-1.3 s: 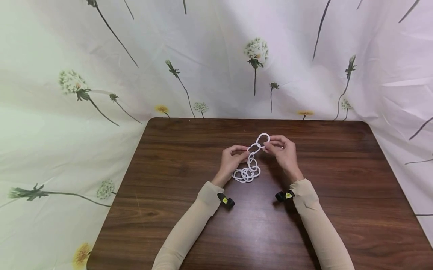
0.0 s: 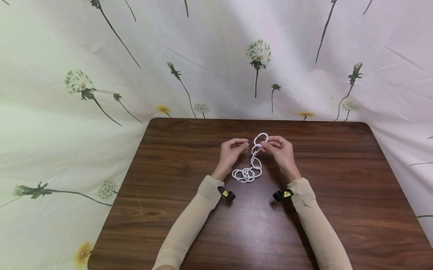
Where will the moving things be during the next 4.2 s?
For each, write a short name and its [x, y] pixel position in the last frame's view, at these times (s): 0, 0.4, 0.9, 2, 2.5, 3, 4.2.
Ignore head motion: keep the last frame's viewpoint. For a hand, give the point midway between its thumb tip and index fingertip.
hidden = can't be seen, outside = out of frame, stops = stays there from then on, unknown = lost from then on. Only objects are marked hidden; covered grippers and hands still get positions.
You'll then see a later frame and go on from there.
right hand: [255, 142] [251, 142] [249, 143] [268, 136] [273, 142] [273, 142] [270, 146]

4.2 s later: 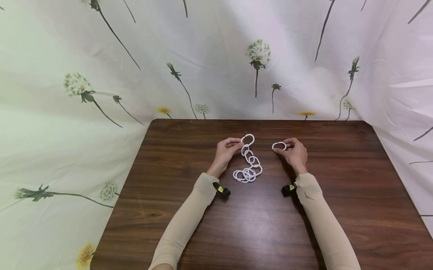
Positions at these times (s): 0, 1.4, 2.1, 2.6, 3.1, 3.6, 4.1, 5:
white plastic C-shaped ring: [279, 146] [280, 143] [268, 139] [262, 138] [258, 139] [257, 140] [256, 141] [263, 142]
right hand: [271, 146] [273, 142] [263, 138] [257, 137] [254, 138] stops

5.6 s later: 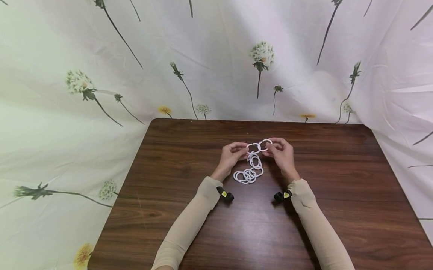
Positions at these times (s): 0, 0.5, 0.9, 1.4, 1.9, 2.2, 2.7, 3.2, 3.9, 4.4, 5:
white plastic link chain: [253, 165] [253, 164] [255, 162] [266, 158] [273, 158] [281, 157] [286, 158] stops
white plastic C-shaped ring: [265, 146] [263, 144] [268, 140] [284, 130] [303, 126] [317, 126] [320, 130] [321, 133] [326, 132] [329, 134] [328, 136]
left hand: [239, 147] [238, 146] [235, 148] [232, 150] [230, 154] [230, 157] [238, 165] [240, 165] [238, 168] [234, 165] [230, 161]
right hand: [259, 142] [258, 140] [263, 137] [279, 126] [299, 122] [313, 123] [316, 126] [318, 128] [322, 129] stops

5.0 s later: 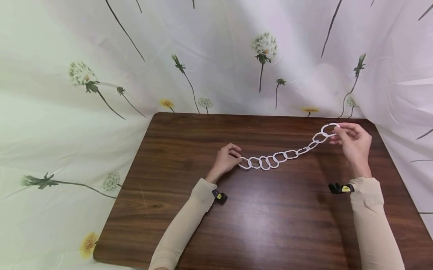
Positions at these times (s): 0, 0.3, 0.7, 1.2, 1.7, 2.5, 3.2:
white plastic link chain: [288, 154] [287, 155] [284, 156] [279, 152] [274, 147] [265, 155] [264, 154]
white plastic C-shaped ring: [331, 130] [334, 130] [335, 133] [335, 136] [335, 143] [320, 156] [317, 157]
left hand: [232, 155] [229, 153] [221, 147] [211, 143] [203, 141] [199, 146] [197, 146]
right hand: [326, 126] [330, 126] [332, 128] [332, 132] [330, 139] [315, 153] [312, 155]

